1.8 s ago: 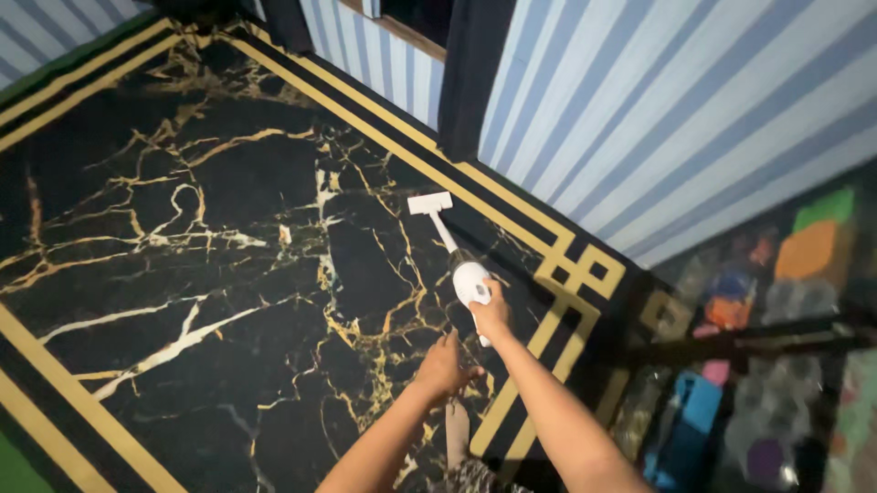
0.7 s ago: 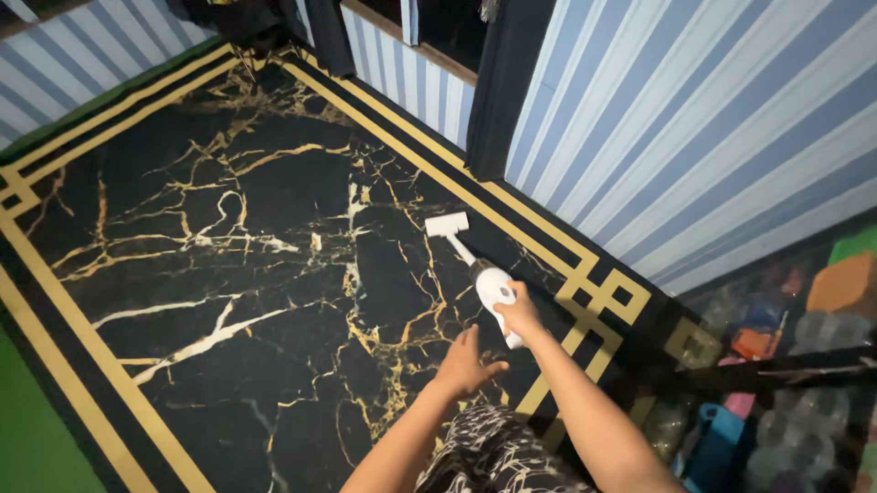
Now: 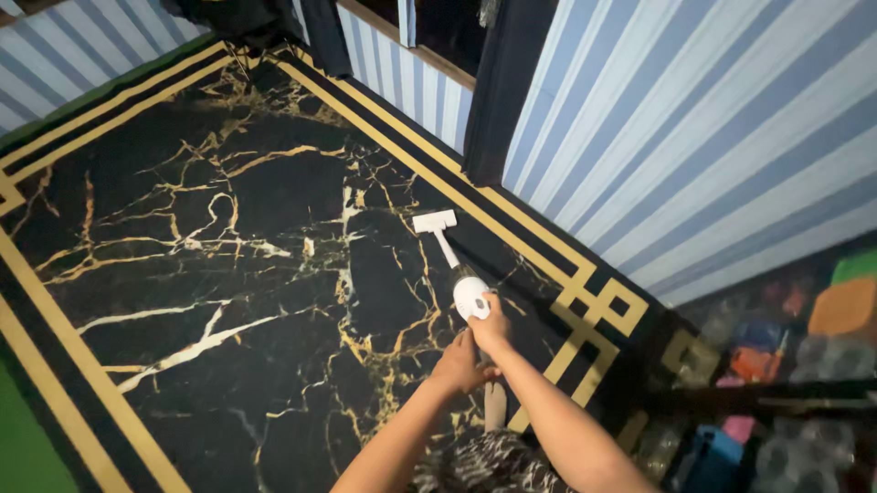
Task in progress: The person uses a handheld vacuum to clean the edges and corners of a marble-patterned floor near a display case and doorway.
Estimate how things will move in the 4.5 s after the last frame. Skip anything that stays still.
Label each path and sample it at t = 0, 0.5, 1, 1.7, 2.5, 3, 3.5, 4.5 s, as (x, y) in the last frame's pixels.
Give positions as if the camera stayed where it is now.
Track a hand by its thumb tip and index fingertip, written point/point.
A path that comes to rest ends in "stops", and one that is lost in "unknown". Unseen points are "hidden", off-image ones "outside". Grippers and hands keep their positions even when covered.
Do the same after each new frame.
white handheld stick vacuum: (463, 279) (463, 206) (473, 197) (497, 206) (454, 121) (469, 106) (515, 125) (461, 98)
left hand: (499, 376)/(468, 327) (504, 308)/(467, 283) (510, 288)/(476, 266) (547, 265)/(520, 242) (498, 188)/(467, 171) (510, 178)/(475, 169) (573, 158)/(538, 144) (525, 184)/(494, 181)
right hand: (472, 316)/(484, 293) (475, 236)/(482, 215) (488, 226)/(494, 203) (517, 234)/(523, 214) (472, 142)/(477, 129) (487, 121)/(489, 106) (541, 139)/(540, 125) (481, 112)/(482, 97)

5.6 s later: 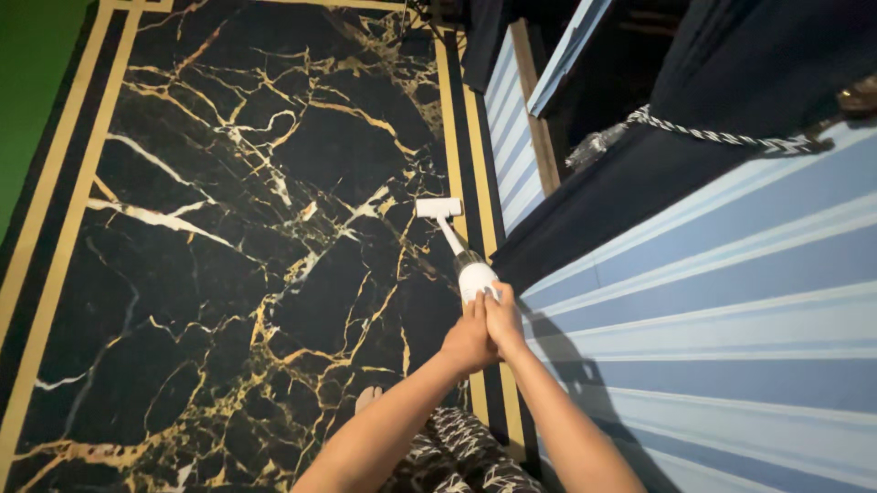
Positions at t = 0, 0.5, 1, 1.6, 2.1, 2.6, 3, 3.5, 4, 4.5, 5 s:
white handheld stick vacuum: (470, 266) (444, 220) (446, 210) (441, 216) (447, 204) (428, 192) (424, 190) (456, 236) (464, 218) (458, 201) (466, 255)
left hand: (504, 353)/(479, 287) (484, 248)/(472, 230) (454, 245)/(450, 239) (432, 239)/(441, 228) (454, 221)/(457, 215) (451, 195)/(450, 187) (448, 195)/(442, 187) (478, 287)/(463, 273) (464, 291)/(457, 281) (433, 287)/(427, 276) (479, 288)/(461, 283)
right hand: (490, 295)/(494, 287) (451, 234)/(445, 222) (411, 317)/(385, 301) (410, 359)/(415, 348) (418, 321)/(418, 313) (391, 296)/(398, 292) (495, 181)/(496, 182) (462, 263)/(464, 271) (472, 249)/(485, 241) (462, 233)/(474, 220) (471, 307)/(490, 277)

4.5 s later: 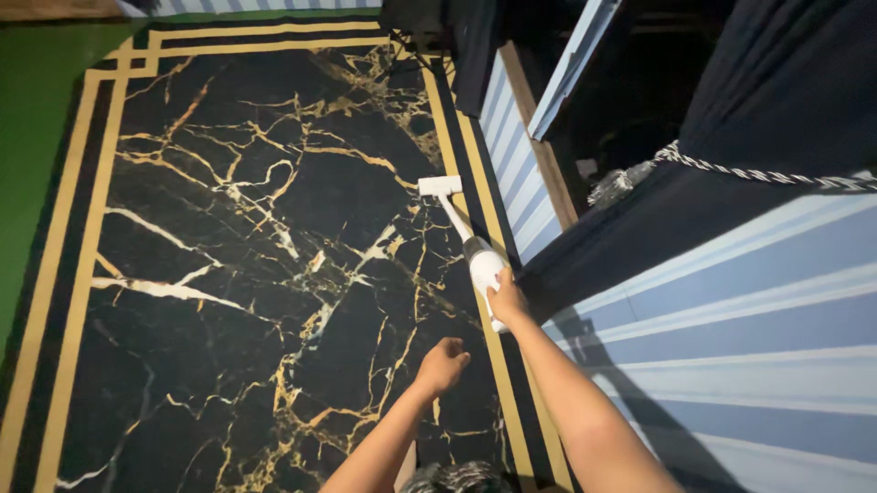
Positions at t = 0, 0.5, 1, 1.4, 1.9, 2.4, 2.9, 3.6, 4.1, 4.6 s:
white handheld stick vacuum: (480, 253) (499, 317) (491, 308) (468, 274) (467, 290) (478, 373) (481, 328) (467, 404) (453, 447) (468, 368)
left hand: (466, 355)/(458, 341) (519, 354)/(496, 346) (510, 355)/(486, 351) (454, 363)/(438, 358) (450, 376)/(436, 365) (495, 434)/(483, 430) (457, 413)/(445, 397) (464, 480)/(444, 453) outside (404, 468)/(389, 439)
right hand: (488, 287)/(499, 272) (512, 374)/(528, 339) (512, 347)/(515, 323) (480, 311)/(490, 288) (478, 337)/(488, 311) (494, 433)/(504, 404) (483, 373)/(501, 349) (467, 457)/(490, 430) outside/(472, 485) (463, 418)/(485, 397)

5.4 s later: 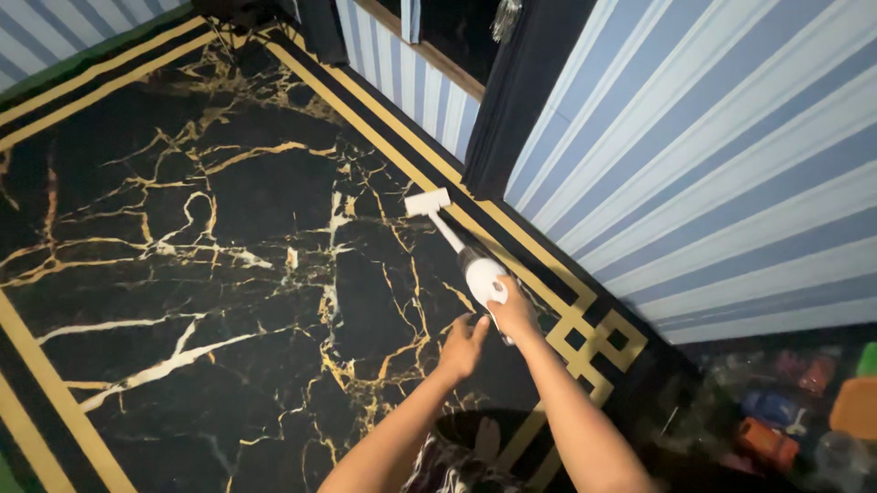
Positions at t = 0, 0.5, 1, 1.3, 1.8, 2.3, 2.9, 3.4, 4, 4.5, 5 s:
white handheld stick vacuum: (474, 264) (483, 290) (465, 243) (466, 232) (488, 297) (487, 316) (467, 249) (479, 269) (520, 356) (504, 333) (485, 293)
left hand: (486, 318)/(468, 315) (499, 317)/(491, 324) (458, 320)/(451, 324) (436, 333)/(429, 338) (528, 399)/(484, 330) (516, 417)/(484, 353) (477, 357)/(441, 327) (483, 376)/(449, 351) (550, 463)/(505, 403) (487, 476)/(456, 419) (425, 468)/(415, 429)
right hand: (489, 302)/(499, 275) (498, 322)/(507, 302) (476, 277)/(487, 255) (476, 265)/(487, 243) (497, 334)/(508, 309) (489, 361)/(510, 334) (470, 284)/(483, 259) (486, 310)/(499, 284) (535, 406)/(549, 372) (507, 377)/(526, 351) (484, 332)/(503, 310)

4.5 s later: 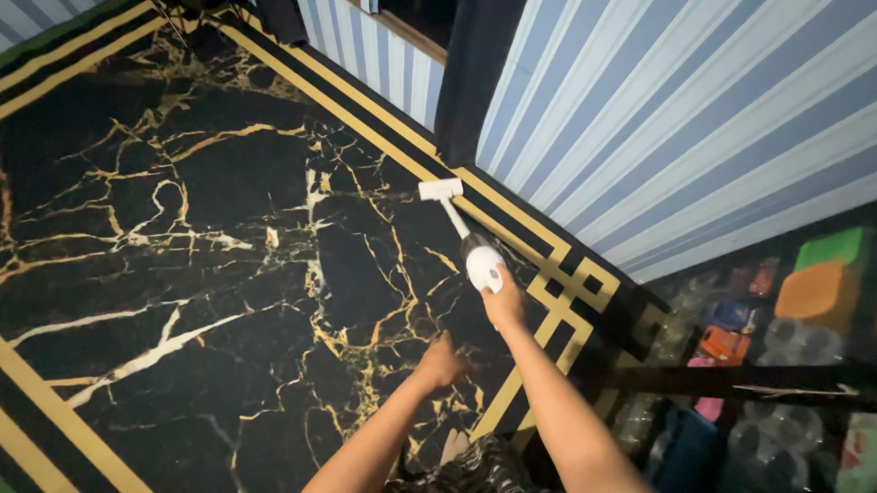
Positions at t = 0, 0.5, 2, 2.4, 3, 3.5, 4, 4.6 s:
white handheld stick vacuum: (477, 251) (457, 222) (471, 218) (475, 231) (487, 287) (491, 269) (487, 250) (505, 318)
left hand: (475, 369)/(443, 331) (420, 369)/(408, 343) (433, 357)/(416, 326) (425, 353)/(411, 325) (466, 360)/(452, 325) (441, 391)/(419, 359) (441, 386)/(413, 354) (510, 420)/(478, 353)
right hand: (484, 287)/(498, 264) (460, 257)/(475, 236) (474, 251)/(488, 230) (480, 267)/(494, 246) (496, 334)/(512, 307) (496, 313)/(511, 288) (488, 286)/(504, 265) (510, 365)/(528, 342)

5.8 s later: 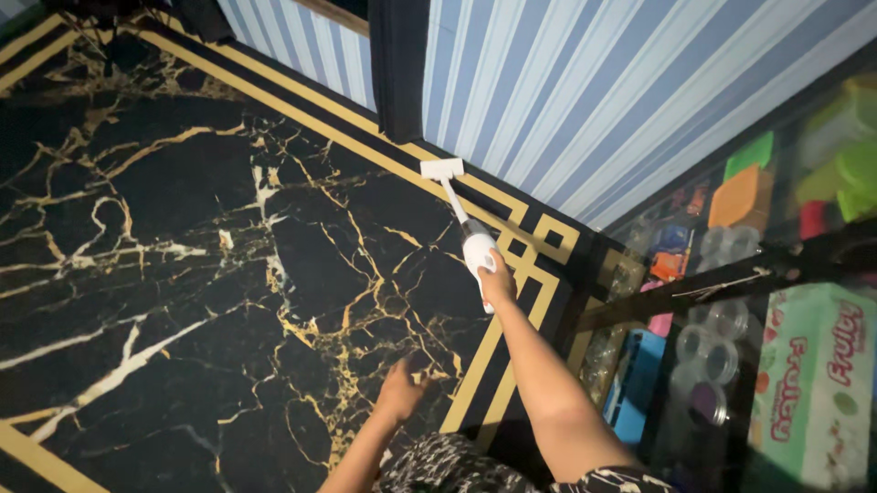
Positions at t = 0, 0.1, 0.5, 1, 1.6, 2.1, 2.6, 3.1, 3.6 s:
white handheld stick vacuum: (474, 237) (477, 244) (481, 292) (480, 279) (491, 221) (495, 256) (505, 313) (520, 288) (522, 254)
left hand: (431, 378)/(409, 353) (435, 377)/(415, 353) (454, 388)/(441, 353) (471, 384)/(464, 356) (466, 348)/(455, 333) (456, 372)/(448, 354) (498, 415)/(482, 368) (498, 407)/(478, 359) (488, 398)/(465, 355)
right hand: (479, 267)/(492, 246) (483, 279)/(494, 260) (484, 329)/(500, 307) (480, 309)/(496, 291) (489, 249)/(503, 235) (497, 286)/(510, 270) (504, 344)/(521, 325) (518, 320)/(534, 304) (520, 284)/(533, 270)

